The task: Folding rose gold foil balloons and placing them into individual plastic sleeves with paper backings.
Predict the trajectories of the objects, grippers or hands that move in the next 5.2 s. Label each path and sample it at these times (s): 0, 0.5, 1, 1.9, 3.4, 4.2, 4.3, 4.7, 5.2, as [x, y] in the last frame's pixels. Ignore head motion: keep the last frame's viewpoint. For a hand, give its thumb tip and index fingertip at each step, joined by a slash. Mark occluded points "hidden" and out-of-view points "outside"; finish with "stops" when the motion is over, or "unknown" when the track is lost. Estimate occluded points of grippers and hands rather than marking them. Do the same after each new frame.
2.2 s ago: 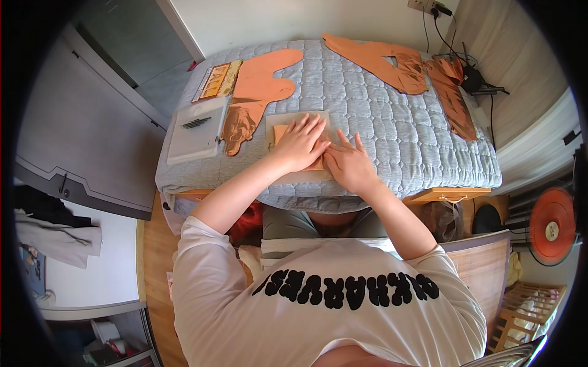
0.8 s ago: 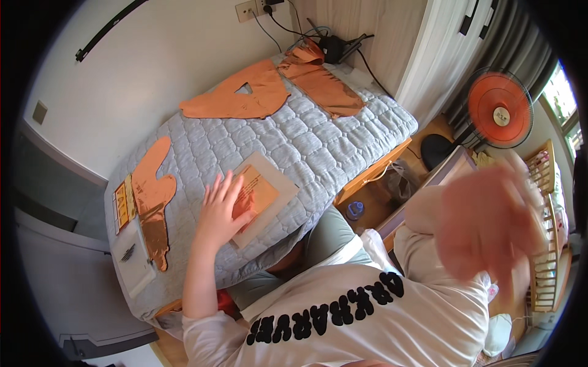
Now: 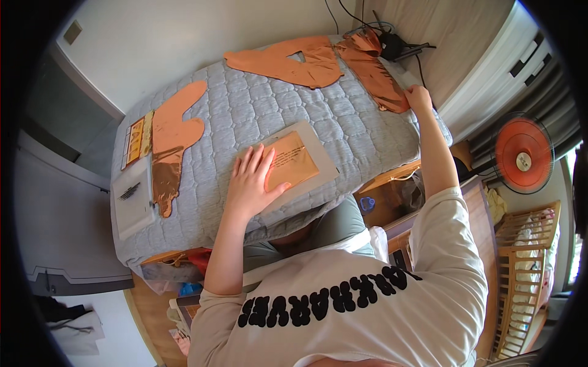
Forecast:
plastic sleeve with folded rose gold balloon: [288, 164] [277, 163] [280, 162] [281, 163] [281, 164] [276, 153] stops
left hand: [283, 185]/[270, 150] [276, 176]/[260, 148] [278, 179]/[263, 149] [278, 178]/[264, 149] [290, 167]/[296, 142] [287, 162]/[285, 128] [284, 158]/[283, 125] stops
right hand: [404, 89]/[407, 91] [352, 176]/[354, 173] [330, 172]/[335, 169] [295, 209]/[300, 178] [298, 213]/[296, 182] [299, 192]/[299, 185] [298, 188]/[297, 181] [297, 182]/[295, 176] [299, 184]/[298, 180]

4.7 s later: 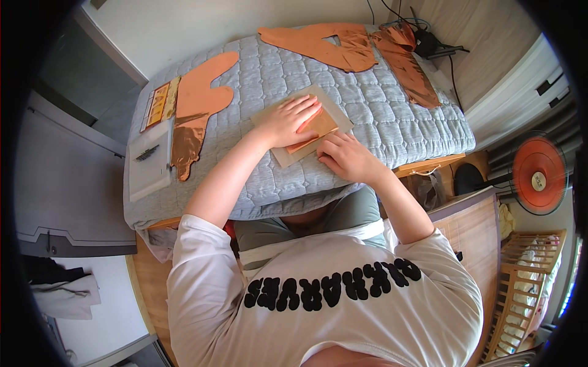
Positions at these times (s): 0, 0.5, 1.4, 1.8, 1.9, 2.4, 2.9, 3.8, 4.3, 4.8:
plastic sleeve with folded rose gold balloon: [303, 125] [305, 124] [311, 169] [311, 169] [311, 169] [308, 170] [306, 166] [307, 170] [310, 179] [308, 190]
left hand: [314, 135]/[318, 103] [314, 134]/[318, 103] [317, 184]/[335, 149] [293, 167]/[309, 149] [290, 191]/[299, 173] [291, 217]/[289, 207] [279, 208]/[278, 201] [269, 205]/[270, 193] [259, 208]/[261, 193] [301, 210]/[307, 198]
right hand: [324, 160]/[323, 153] [326, 162]/[325, 157] [353, 198]/[351, 181] [355, 196]/[351, 187] [356, 195]/[353, 187] [356, 197]/[353, 190] [355, 191]/[359, 193] [358, 188]/[366, 193] [362, 192]/[360, 195] [342, 225]/[340, 226]

